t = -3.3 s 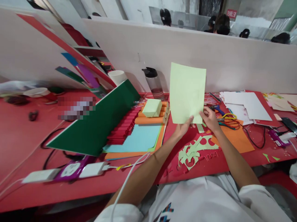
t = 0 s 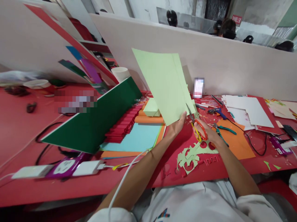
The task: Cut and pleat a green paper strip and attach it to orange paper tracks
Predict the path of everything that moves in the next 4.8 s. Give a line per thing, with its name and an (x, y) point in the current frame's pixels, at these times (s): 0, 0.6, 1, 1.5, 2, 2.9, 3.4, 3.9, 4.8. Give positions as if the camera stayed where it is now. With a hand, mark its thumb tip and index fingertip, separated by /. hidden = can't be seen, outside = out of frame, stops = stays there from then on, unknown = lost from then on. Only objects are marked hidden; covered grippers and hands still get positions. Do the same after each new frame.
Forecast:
light green paper sheet: (165, 84) (168, 86) (168, 88) (167, 89) (174, 90) (174, 91) (178, 92) (178, 94) (180, 96)
left hand: (186, 111)/(186, 120) (187, 113)/(186, 123) (187, 112)/(187, 123) (187, 113)/(186, 121) (190, 114)/(188, 125) (190, 114)/(187, 125) (192, 116)/(189, 127) stops
right hand: (193, 124)/(190, 125) (191, 123)/(192, 124) (190, 124)/(190, 123) (190, 123)/(190, 122) (192, 122)/(192, 124) (192, 122)/(196, 120) (195, 120)/(199, 120) stops

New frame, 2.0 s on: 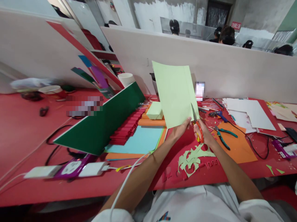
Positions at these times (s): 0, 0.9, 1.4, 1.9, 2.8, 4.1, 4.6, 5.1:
light green paper sheet: (175, 94) (176, 95) (179, 95) (179, 97) (182, 100) (189, 113) (183, 100) (182, 99)
red and yellow scissors: (196, 126) (197, 125) (199, 124) (199, 123) (199, 123) (211, 125) (210, 124) (205, 122)
left hand: (191, 117)/(189, 127) (191, 117)/(188, 128) (193, 119)/(190, 130) (193, 119)/(192, 129) (194, 120)/(192, 129) (186, 116)/(183, 112) (185, 114)/(183, 110) (184, 111)/(182, 109)
right hand: (193, 125)/(193, 127) (193, 124)/(197, 123) (196, 123)/(199, 123) (195, 122)/(200, 123) (196, 122)/(200, 122) (209, 123)/(207, 123) (207, 123)/(205, 119) (202, 124)/(201, 118)

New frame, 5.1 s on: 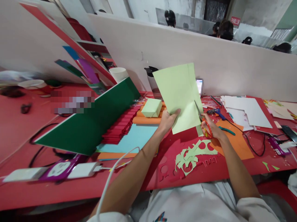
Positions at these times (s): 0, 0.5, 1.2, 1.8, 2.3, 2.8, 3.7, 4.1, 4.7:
light green paper sheet: (180, 96) (180, 98) (180, 99) (183, 100) (184, 100) stops

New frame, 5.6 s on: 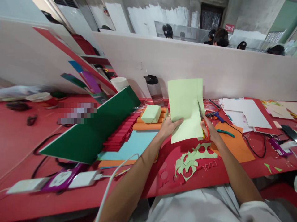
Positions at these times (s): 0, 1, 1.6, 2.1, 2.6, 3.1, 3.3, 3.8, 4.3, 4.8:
light green paper sheet: (186, 110) (187, 111) (189, 113) (184, 112) (184, 116) (185, 117) (186, 118) (187, 119) (188, 121) (189, 123)

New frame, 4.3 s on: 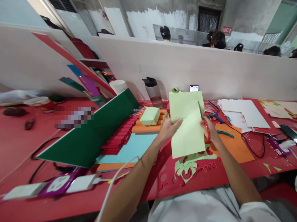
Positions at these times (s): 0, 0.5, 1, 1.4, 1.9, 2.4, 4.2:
light green paper sheet: (187, 123) (188, 124) (189, 126) (189, 126) (190, 129) (190, 129) hidden
red and yellow scissors: (204, 123) (205, 123) (205, 122) (206, 122) (207, 121) (207, 121) (211, 120)
right hand: (199, 120)/(199, 123) (200, 121)/(200, 124) (201, 119)/(202, 123) (201, 119)/(201, 123) (203, 118)/(203, 122) (203, 118)/(202, 122) (207, 116)/(203, 119)

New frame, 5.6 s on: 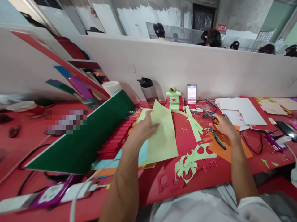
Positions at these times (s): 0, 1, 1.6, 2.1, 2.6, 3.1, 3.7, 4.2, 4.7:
light green paper sheet: (162, 134) (172, 136) stops
red and yellow scissors: (213, 118) (227, 129) stops
light green paper strip: (193, 125) (193, 125) (186, 138) (187, 146) (194, 150) (193, 151) (195, 150) stops
left hand: (159, 123)/(154, 112) (182, 130)/(183, 127) (179, 118)/(174, 111) (196, 134)/(191, 120) (190, 126)/(190, 125) (186, 127)/(190, 127) (191, 125)/(189, 126) stops
right hand: (211, 124)/(210, 118) (196, 123)/(192, 121) (192, 149)/(190, 142) (191, 123)/(191, 123) (188, 129)/(191, 128) (189, 125)/(189, 125) stops

